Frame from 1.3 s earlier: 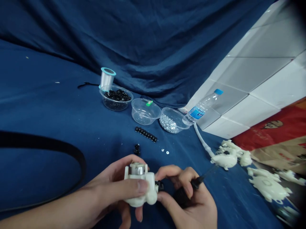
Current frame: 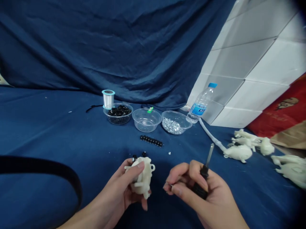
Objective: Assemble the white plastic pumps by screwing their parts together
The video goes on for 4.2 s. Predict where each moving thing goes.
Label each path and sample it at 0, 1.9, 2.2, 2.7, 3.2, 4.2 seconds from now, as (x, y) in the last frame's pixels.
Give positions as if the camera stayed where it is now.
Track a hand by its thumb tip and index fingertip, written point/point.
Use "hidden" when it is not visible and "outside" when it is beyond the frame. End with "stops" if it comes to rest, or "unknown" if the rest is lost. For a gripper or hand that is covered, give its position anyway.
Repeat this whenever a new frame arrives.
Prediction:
white plastic pump with motor: (142, 176) (155, 203) (158, 206) (156, 207) (153, 208) hidden
black-handled screwdriver: (203, 178) (195, 179) (193, 177) (197, 183) (190, 186) (179, 170)
small silver screw: (170, 186) hidden (166, 184) (163, 191) hidden hidden
left hand: (147, 160)/(145, 165) (153, 212)/(156, 180) (151, 195)/(151, 176) unknown
right hand: (171, 181)/(198, 190) (165, 189)/(193, 190) (165, 185)/(191, 187) (163, 190)/(194, 196) (158, 196)/(184, 198) (171, 171)/(174, 173)

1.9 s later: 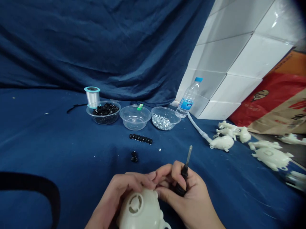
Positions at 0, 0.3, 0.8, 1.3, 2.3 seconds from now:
black-handled screwdriver: (184, 176) (182, 174) (185, 181) (179, 185) (169, 168)
small silver screw: hidden (156, 184) (152, 193) hidden hidden
left hand: (140, 221)/(143, 183) (139, 201)/(141, 178) unknown
right hand: (154, 192)/(182, 188) (154, 187)/(180, 185) (152, 192)/(183, 195) (146, 201)/(173, 198) (161, 170)/(163, 172)

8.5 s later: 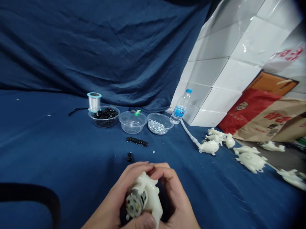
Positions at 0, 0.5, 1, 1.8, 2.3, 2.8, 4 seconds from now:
white plastic pump with motor: (143, 200) (119, 170) (130, 191) (135, 200) (137, 203) (140, 207) (142, 211)
small silver screw: (155, 177) (155, 177) (158, 188) (154, 193) (154, 197) hidden hidden
left hand: (155, 217)/(152, 168) (134, 170)/(126, 150) (143, 207)/(136, 172) (146, 226)/(148, 182) unknown
right hand: (139, 221)/(152, 181) (154, 176)/(150, 173) (152, 192)/(155, 183) (150, 198)/(150, 197) (150, 194)/(150, 196) (147, 202)/(149, 205) (142, 197)/(151, 203)

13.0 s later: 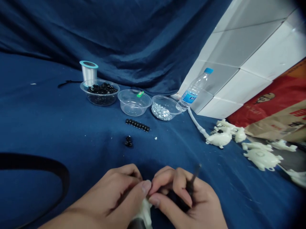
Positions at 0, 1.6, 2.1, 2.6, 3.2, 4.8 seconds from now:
white plastic pump with motor: (142, 215) hidden hidden (131, 206) (131, 209) (127, 200)
black-handled screwdriver: (186, 191) (185, 184) (178, 184) (172, 185) hidden (171, 174)
right hand: (153, 190)/(188, 206) (158, 196)/(185, 196) unknown

